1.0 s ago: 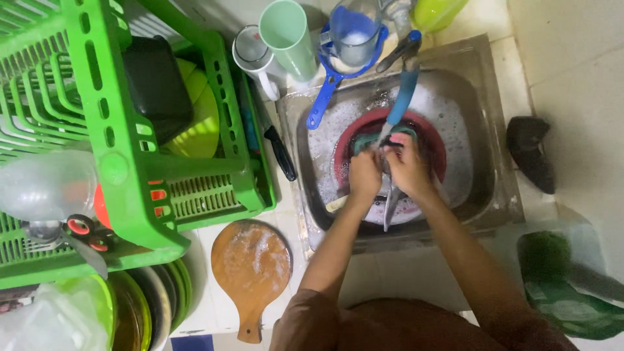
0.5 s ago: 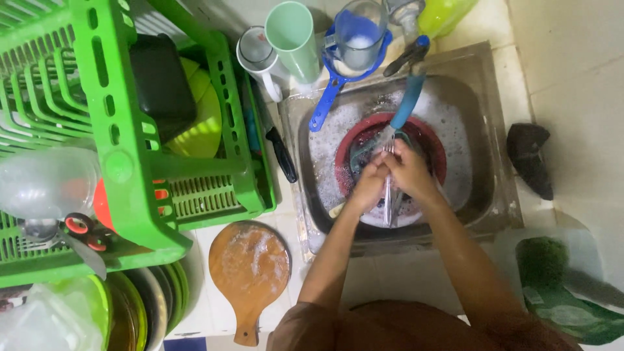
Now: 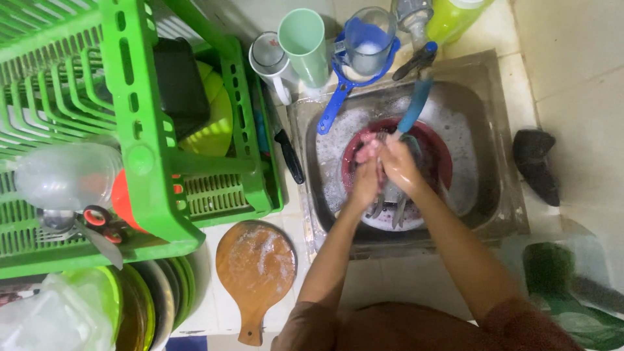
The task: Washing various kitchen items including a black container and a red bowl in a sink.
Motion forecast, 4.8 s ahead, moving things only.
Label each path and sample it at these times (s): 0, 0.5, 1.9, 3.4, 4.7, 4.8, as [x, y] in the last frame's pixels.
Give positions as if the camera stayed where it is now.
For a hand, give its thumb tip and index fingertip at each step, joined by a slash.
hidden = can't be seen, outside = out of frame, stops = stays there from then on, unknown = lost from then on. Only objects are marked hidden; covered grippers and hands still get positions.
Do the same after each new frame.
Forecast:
left hand: [374, 152]/[383, 172] [392, 153]/[397, 163] [388, 145]/[393, 147] [385, 164]/[391, 171] [388, 153]/[393, 166] [385, 150]/[391, 163]
right hand: [377, 136]/[367, 135] [393, 121]/[384, 128] [396, 125]/[385, 129] [388, 123]/[374, 136] [389, 138]/[376, 134] [391, 135]/[378, 134]

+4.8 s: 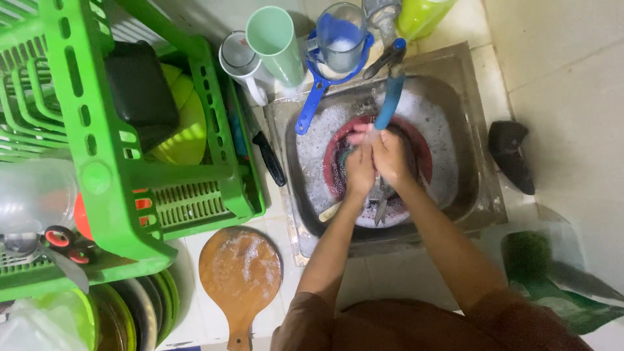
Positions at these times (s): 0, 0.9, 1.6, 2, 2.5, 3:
left hand: [367, 146]/[374, 159] [367, 156]/[378, 170] [371, 167]/[375, 184] [360, 138]/[374, 151] [372, 139]/[377, 143] [360, 165]/[363, 172]
right hand: [371, 132]/[358, 131] [367, 119]/[357, 131] [367, 115]/[361, 124] [367, 123]/[352, 124] [377, 112]/[366, 118] [377, 111]/[363, 124]

